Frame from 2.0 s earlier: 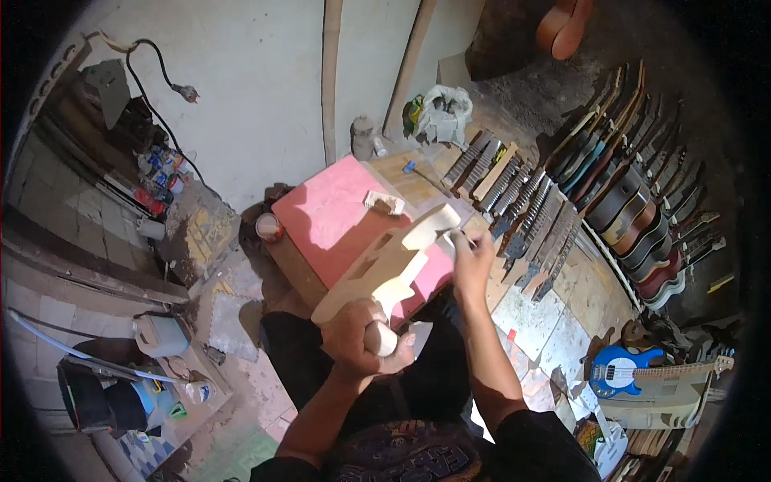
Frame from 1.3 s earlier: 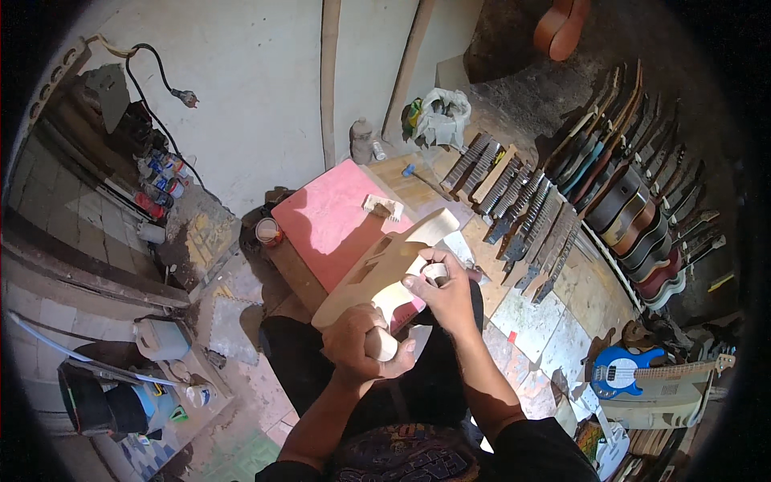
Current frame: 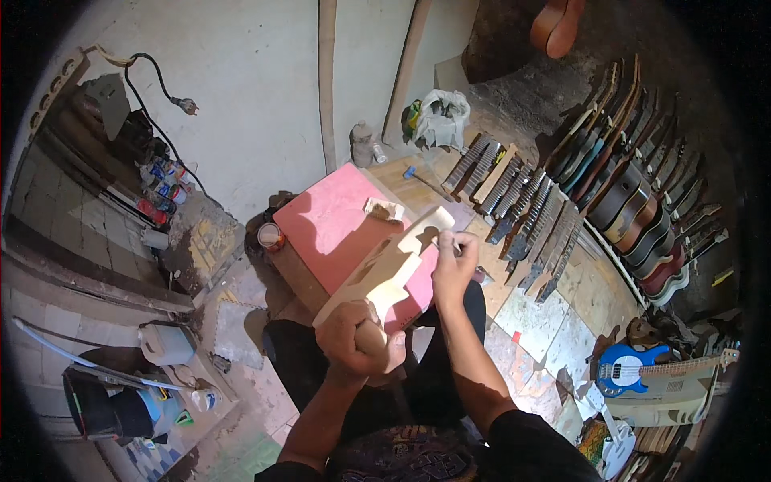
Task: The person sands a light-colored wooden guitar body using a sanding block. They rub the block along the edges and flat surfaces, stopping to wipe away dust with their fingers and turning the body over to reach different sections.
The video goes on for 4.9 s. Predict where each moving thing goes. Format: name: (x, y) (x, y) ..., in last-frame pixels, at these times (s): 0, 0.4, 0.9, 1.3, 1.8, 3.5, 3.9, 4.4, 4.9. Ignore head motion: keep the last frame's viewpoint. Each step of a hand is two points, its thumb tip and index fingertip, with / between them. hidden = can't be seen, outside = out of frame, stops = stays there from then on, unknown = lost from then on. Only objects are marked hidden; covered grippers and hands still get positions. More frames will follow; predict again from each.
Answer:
light wooden guitar body: (383, 275) (380, 278) (381, 288) (377, 286) (377, 292) (381, 303) (382, 303) (386, 303) (389, 288)
sandpaper-wrapped sanding block: (451, 245) (427, 276) (430, 269) (433, 266) (418, 296) (443, 316) (444, 316) (443, 315) (445, 288)
left hand: (401, 329)/(371, 314) (406, 337)/(376, 320) (425, 347)/(392, 334) (422, 349)/(390, 334) (431, 357)/(397, 339) (448, 369)/(415, 352) (449, 370)/(417, 352) (450, 368)/(420, 353) (379, 306)/(376, 281)
right hand: (443, 231)/(447, 242) (412, 261)/(422, 269) (418, 263)/(435, 269) (425, 264)/(442, 264) (411, 291)/(429, 289) (426, 314)/(440, 281) (429, 314)/(442, 282) (428, 315)/(441, 283) (427, 289)/(440, 261)

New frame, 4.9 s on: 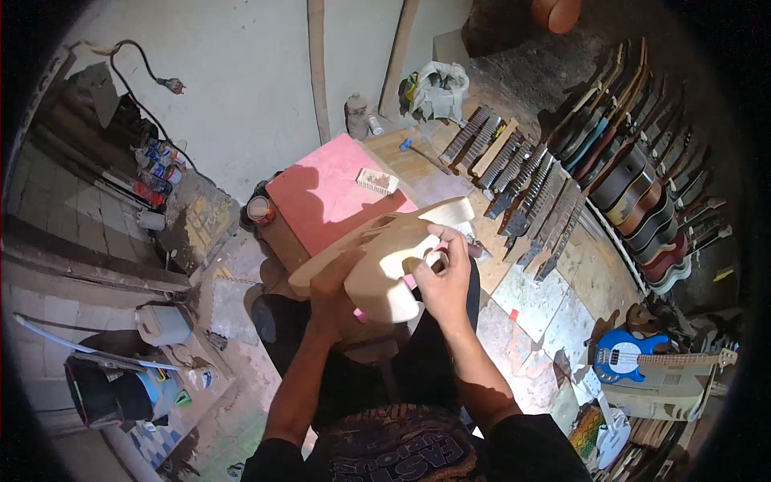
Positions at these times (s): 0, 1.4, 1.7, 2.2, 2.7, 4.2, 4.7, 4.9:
light wooden guitar body: (376, 259) (354, 240) stops
left hand: (366, 278)/(362, 252) (401, 254)/(400, 221) stops
right hand: (415, 261)/(430, 231) (422, 247)/(423, 247) (423, 246)/(429, 241) (423, 241)/(429, 236) (427, 239)/(430, 238) (426, 243)/(427, 243) (421, 242)/(425, 240) (425, 241)/(431, 236)

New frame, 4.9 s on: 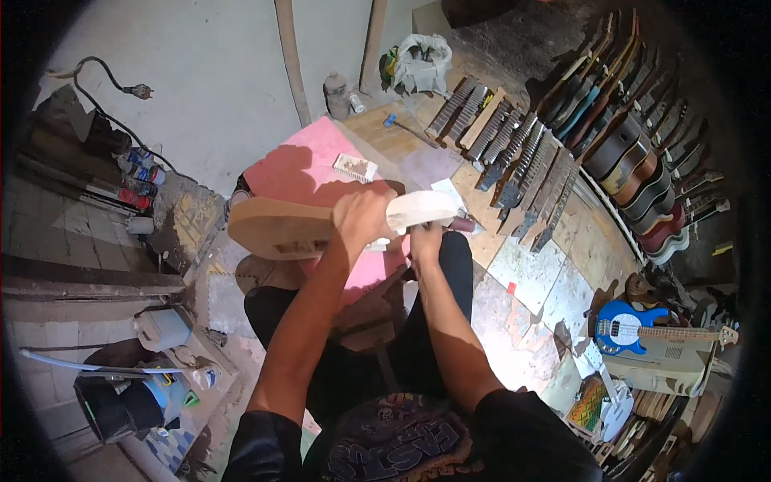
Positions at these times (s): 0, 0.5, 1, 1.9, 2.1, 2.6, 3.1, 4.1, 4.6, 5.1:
right hand: (412, 224)/(417, 217) (410, 221)/(415, 213) (405, 222)/(411, 216) (411, 218)/(415, 213) (407, 229)/(413, 222) (412, 221)/(413, 220) (408, 224)/(410, 219) (407, 216)/(411, 212) (405, 218)/(408, 215) (405, 220)/(403, 225)

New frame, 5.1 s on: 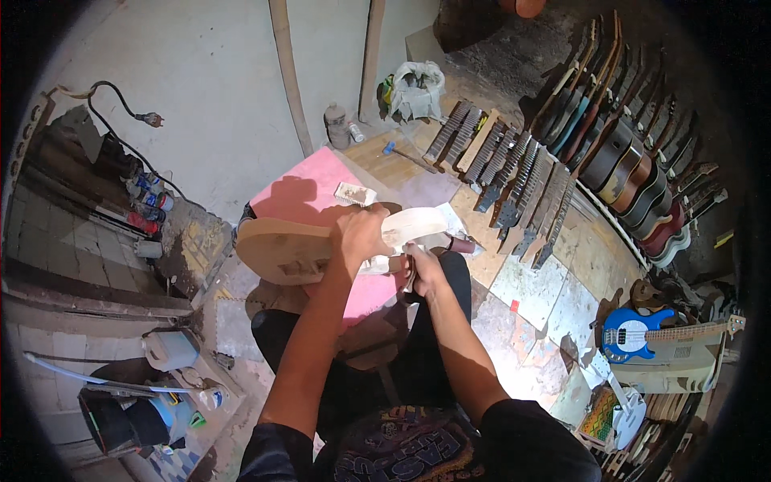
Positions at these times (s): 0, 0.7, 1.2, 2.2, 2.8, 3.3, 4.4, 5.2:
right hand: (405, 241)/(404, 246) (406, 238)/(412, 231) (404, 249)/(406, 247) (407, 250)/(413, 244) (405, 250)/(416, 245) (402, 247)/(411, 239) (407, 243)/(421, 237) (405, 245)/(416, 240)

